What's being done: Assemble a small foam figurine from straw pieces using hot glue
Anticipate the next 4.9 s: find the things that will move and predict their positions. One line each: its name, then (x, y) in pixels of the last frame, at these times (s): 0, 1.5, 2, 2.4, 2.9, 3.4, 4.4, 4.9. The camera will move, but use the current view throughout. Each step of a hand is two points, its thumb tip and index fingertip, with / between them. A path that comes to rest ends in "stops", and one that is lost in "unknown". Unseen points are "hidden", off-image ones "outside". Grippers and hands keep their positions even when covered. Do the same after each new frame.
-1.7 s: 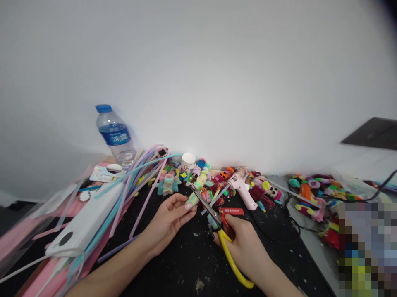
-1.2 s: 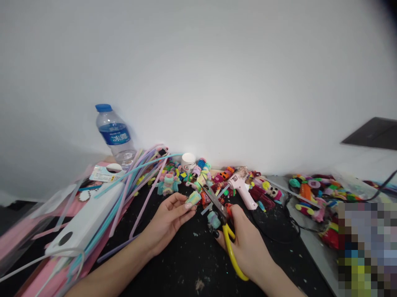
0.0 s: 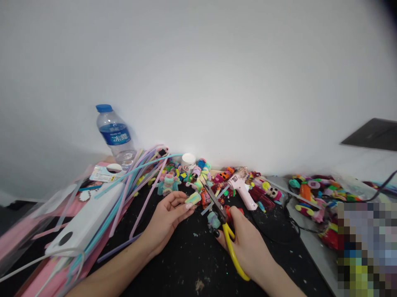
right hand: (220, 232)/(227, 227) (215, 233)/(226, 239) (218, 235)/(225, 228) (215, 235)/(224, 231) (216, 234)/(226, 233) (217, 233)/(225, 232) (217, 231)/(227, 233) (218, 231)/(227, 235)

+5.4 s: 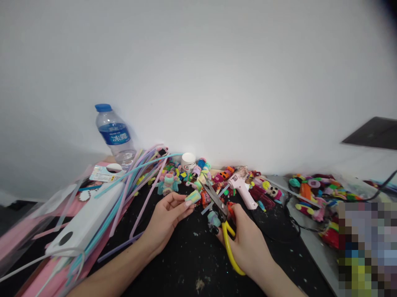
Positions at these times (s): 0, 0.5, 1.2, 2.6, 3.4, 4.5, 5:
small pastel green, yellow and blue figurine piece: (194, 197) (193, 199) (191, 200) (191, 202) (196, 202) (202, 214) (192, 215)
left hand: (190, 202)/(186, 200) (191, 202)/(186, 200) (190, 203)/(184, 203) (191, 205)/(186, 203) (193, 207)/(188, 205) (202, 222)/(202, 210) (197, 217)/(193, 209)
right hand: (222, 228)/(228, 222) (220, 231)/(226, 229) (217, 232)/(226, 233) (218, 231)/(226, 228) (223, 221)/(232, 225) (225, 220)/(231, 225) (224, 224)/(229, 227)

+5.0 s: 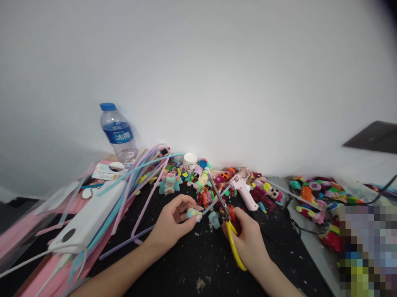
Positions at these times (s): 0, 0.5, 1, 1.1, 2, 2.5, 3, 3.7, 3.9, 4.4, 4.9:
yellow and red handled scissors: (230, 219) (227, 221) (220, 228) (220, 228) (222, 226) (222, 227) (221, 228) (222, 227) (225, 220) (221, 228) (222, 226)
small pastel green, yellow and blue figurine piece: (194, 214) (192, 205) (191, 205) (191, 205) (192, 204) (191, 204) (192, 207) (192, 205) (192, 204) (191, 209) (192, 209)
left hand: (199, 217)/(195, 209) (197, 212)/(192, 201) (194, 210)/(189, 209) (194, 211)/(189, 211) (195, 209)/(189, 211) (195, 209)/(190, 205) (195, 211)/(191, 211) (196, 210)/(192, 211) (195, 209)/(191, 210) (194, 212)/(190, 215) (196, 213)/(191, 214)
right hand: (225, 225)/(230, 228) (223, 231)/(228, 223) (221, 235)/(225, 232) (221, 236)/(226, 234) (220, 230)/(230, 234) (219, 236)/(227, 231) (218, 237)/(228, 238) (217, 234)/(234, 239) (220, 230)/(230, 229) (216, 239)/(225, 231) (217, 238)/(227, 232)

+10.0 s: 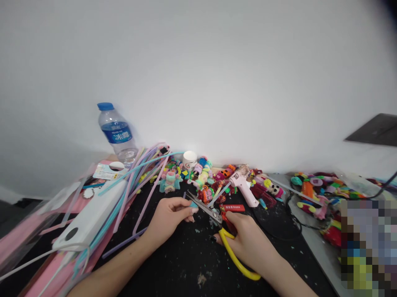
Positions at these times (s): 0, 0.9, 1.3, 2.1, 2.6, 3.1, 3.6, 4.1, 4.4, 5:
yellow and red handled scissors: (223, 224) (224, 220) (224, 221) (224, 223) (226, 221) (224, 221) (225, 223) (225, 223) (230, 215) (225, 223)
left hand: (196, 209)/(195, 211) (197, 208)/(195, 199) (195, 207)/(194, 206) (195, 206)/(194, 207) (194, 205)/(194, 206) (195, 206)/(196, 208) (195, 208)/(196, 210) (196, 207)/(197, 210) (195, 206)/(195, 207) (196, 207)/(196, 210)
right hand: (219, 235)/(229, 233) (220, 235)/(228, 225) (219, 238)/(228, 228) (219, 239)/(232, 232) (222, 233)/(233, 229) (222, 237)/(229, 226) (222, 235)/(235, 231) (221, 233)/(235, 234) (225, 226)/(233, 221) (220, 234)/(231, 231)

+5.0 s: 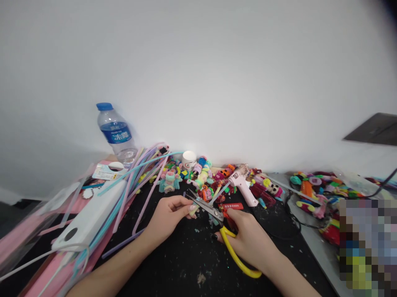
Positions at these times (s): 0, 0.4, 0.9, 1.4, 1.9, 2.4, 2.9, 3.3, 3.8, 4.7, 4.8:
yellow and red handled scissors: (224, 222) (224, 221) (227, 216) (223, 221) (223, 221) (228, 215) (223, 222) (223, 223) (228, 215) (222, 221) (222, 219)
left hand: (196, 206)/(195, 210) (196, 206)/(196, 208) (194, 204)/(192, 200) (194, 207)/(191, 204) stops
right hand: (219, 233)/(230, 230) (219, 230)/(232, 231) (223, 226)/(229, 220) (220, 232)/(230, 230) (219, 232)/(233, 232) (223, 224)/(234, 224) (220, 235)/(229, 229) (220, 235)/(231, 234) (223, 229)/(230, 220) (218, 238)/(227, 227) (218, 239)/(225, 224)

